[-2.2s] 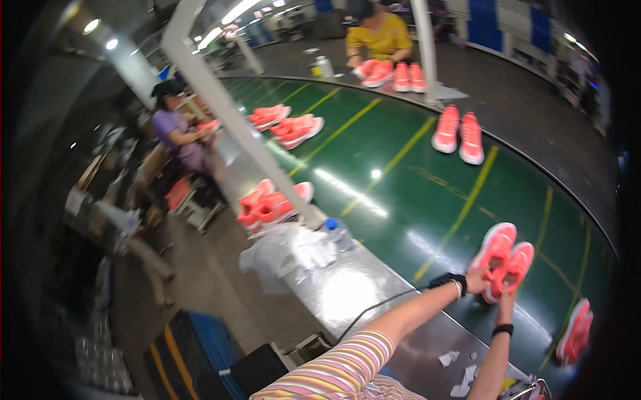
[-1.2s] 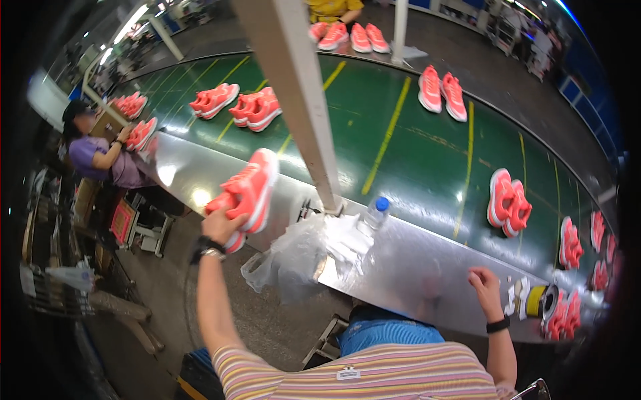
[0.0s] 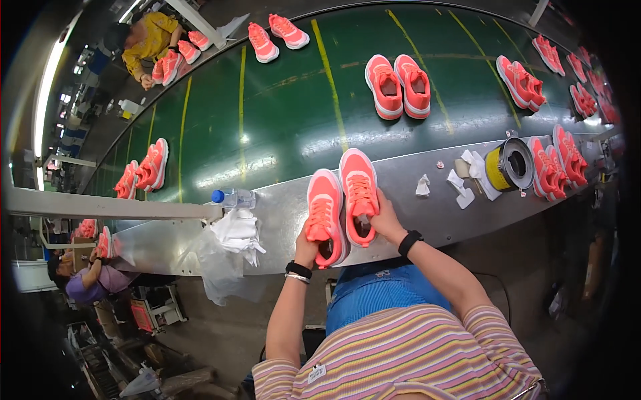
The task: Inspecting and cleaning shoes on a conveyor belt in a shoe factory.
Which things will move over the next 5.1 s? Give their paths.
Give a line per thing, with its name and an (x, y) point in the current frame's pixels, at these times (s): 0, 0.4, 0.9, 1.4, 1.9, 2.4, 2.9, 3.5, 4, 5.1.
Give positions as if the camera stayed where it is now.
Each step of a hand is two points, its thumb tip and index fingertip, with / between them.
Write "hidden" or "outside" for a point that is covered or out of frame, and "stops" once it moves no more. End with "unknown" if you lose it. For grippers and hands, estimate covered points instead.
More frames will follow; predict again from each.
coral sneaker with white sole: (324, 216) (319, 228) (320, 224) (308, 230) (313, 236) (302, 229) (322, 217) (310, 224) (301, 216) (303, 204)
coral sneaker with white sole: (360, 196) (378, 217) (379, 215) (376, 224) (374, 224) (369, 218) (355, 204) (369, 209) (368, 195) (351, 188)
left hand: (322, 232)/(316, 217) (311, 243)/(317, 235) (311, 238)/(320, 231) (305, 251)/(305, 236) (302, 252)/(307, 242) (300, 253)/(282, 225) (332, 244)/(307, 221) (290, 214)/(307, 218) (278, 205)/(300, 205) (286, 200)/(306, 196)
right hand: (365, 212)/(376, 191) (391, 229)/(383, 223) (394, 228)/(385, 223) (392, 232)/(386, 217) (391, 235)/(386, 220) (386, 240)/(389, 209) (373, 234)/(377, 199) (386, 201)/(380, 200) (386, 184)/(374, 189) (375, 178)/(358, 179)

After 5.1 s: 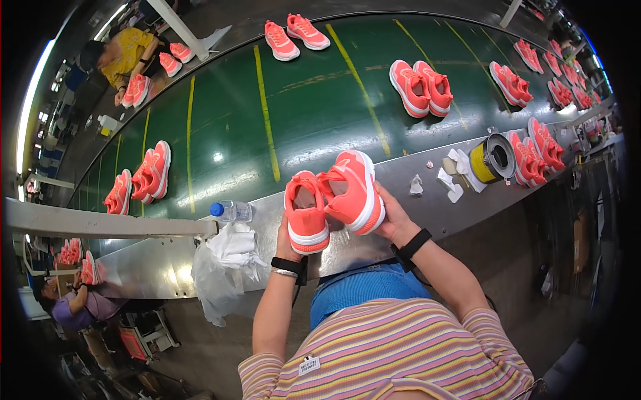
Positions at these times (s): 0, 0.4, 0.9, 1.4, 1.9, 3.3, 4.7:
coral sneaker with white sole: (306, 212) (301, 190) (297, 165) (324, 213) (319, 210) (325, 162) (358, 106)
coral sneaker with white sole: (353, 192) (345, 172) (344, 147) (358, 196) (375, 190) (384, 154) (385, 98)
left hand: (286, 210)/(306, 204) (288, 196)/(302, 187) (289, 180)/(300, 169) (308, 216)/(320, 212) (309, 227)/(308, 216) (313, 177)/(314, 168) (458, 220)/(457, 218)
right hand: (376, 181)/(359, 183) (372, 166)/(352, 177) (369, 153)/(347, 160) (377, 200)/(363, 198) (384, 209)/(380, 196) (390, 173)/(385, 159) (597, 193)/(595, 188)

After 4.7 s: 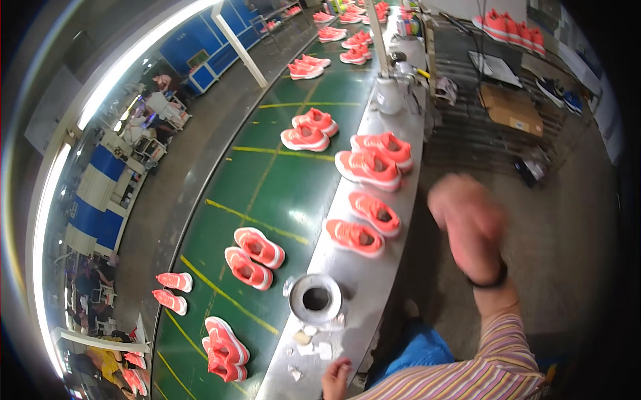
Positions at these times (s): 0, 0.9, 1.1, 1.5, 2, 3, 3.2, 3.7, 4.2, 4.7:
coral sneaker with white sole: (368, 170) (271, 269) (260, 388) outside outside hidden hidden hidden outside outside
coral sneaker with white sole: (383, 149) (278, 238) (255, 364) outside (296, 383) (295, 388) (295, 390) (307, 391) outside outside
left hand: (344, 366)/(347, 360) (322, 389)/(297, 380) outside outside outside unknown
right hand: (448, 214)/(437, 209) (316, 268)/(305, 258) (283, 386)/(276, 384) outside (298, 391)/(295, 388) (293, 392)/(291, 388) (294, 394)/(290, 388) (303, 396)/(300, 391) outside outside

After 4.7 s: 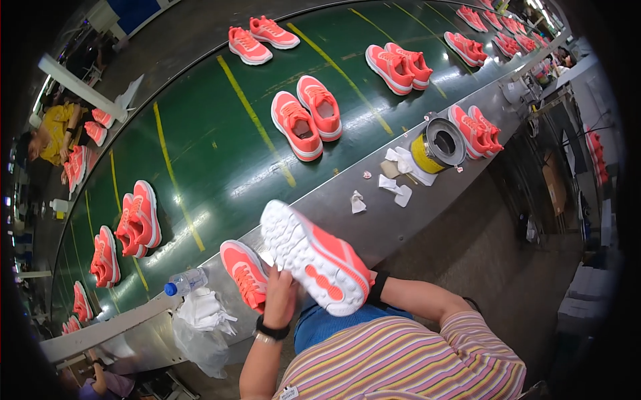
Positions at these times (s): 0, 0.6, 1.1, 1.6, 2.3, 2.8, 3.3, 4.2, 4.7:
coral sneaker with white sole: (316, 258) (338, 257) (334, 258) (339, 251) (341, 251) (338, 253) (340, 254) (336, 255) (335, 257)
small white cloth scrap: (358, 202) (370, 195) (454, 146) (458, 147) (342, 205) (346, 223) (329, 201) stops
left hand: (286, 273)/(285, 258) (327, 245)/(333, 244) (322, 244)/(328, 244) (330, 241)/(337, 241) (336, 243)/(340, 241) (336, 249)/(339, 246) (339, 253)/(340, 249) (335, 257)/(338, 254) (335, 258)/(336, 255)
right hand: (323, 255)/(310, 245) (373, 197)/(369, 193) (455, 149)/(454, 145) (460, 146)/(458, 144) (342, 214)/(343, 212) (349, 224)/(350, 224) (334, 208)/(335, 208) stops

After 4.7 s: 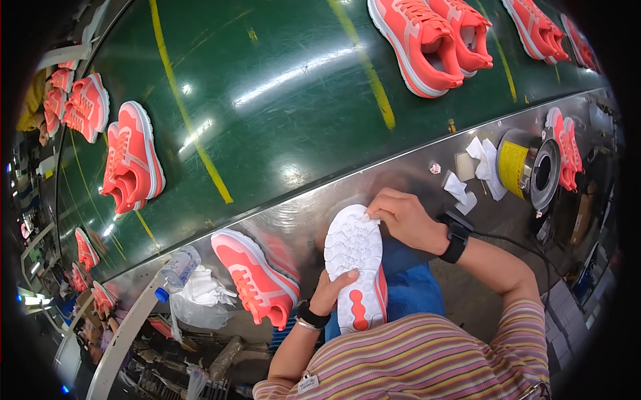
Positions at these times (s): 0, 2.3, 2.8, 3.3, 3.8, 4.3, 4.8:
coral sneaker with white sole: (255, 278) (255, 278) (259, 286) (254, 299) (258, 322) stops
coral sneaker with white sole: (356, 270) (347, 260) (331, 261) stops
small white cloth scrap: (371, 217) (412, 234) (412, 234) (362, 243) (242, 272) (244, 258) (255, 243)
left hand: (354, 272)/(357, 255) (261, 298)/(236, 292) (268, 285)/(259, 271) (281, 293)/(249, 275) (277, 315)/(256, 296) stops
right hand: (374, 210)/(371, 210) (374, 265)/(369, 242) (394, 246)/(386, 221) (373, 231)/(363, 223) (247, 263)/(244, 261) (251, 258)/(249, 256) (259, 241)/(252, 237)

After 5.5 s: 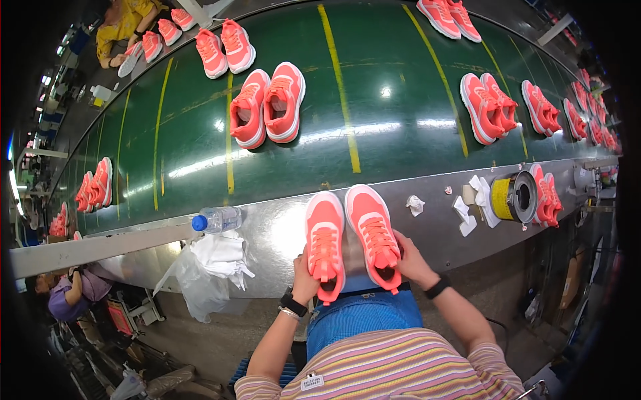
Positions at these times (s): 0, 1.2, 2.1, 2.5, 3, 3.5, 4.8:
coral sneaker with white sole: (324, 245) (309, 246) (321, 239) (317, 248) (317, 248) (305, 242) (315, 229)
coral sneaker with white sole: (373, 236) (379, 237) (363, 227) (374, 232) (374, 233) (374, 227) (355, 218)
left hand: (329, 273)/(318, 246) (303, 271)/(275, 250) (304, 250)/(296, 238) (293, 247)/(305, 248) (291, 245)/(303, 244) (279, 238)/(293, 235) (302, 243)/(316, 237)
right hand: (385, 266)/(387, 232) (394, 254)/(414, 220) (386, 229)/(381, 213) (396, 223)/(385, 222) (400, 220)/(387, 228) (397, 211)/(382, 219) (354, 280)/(344, 259)

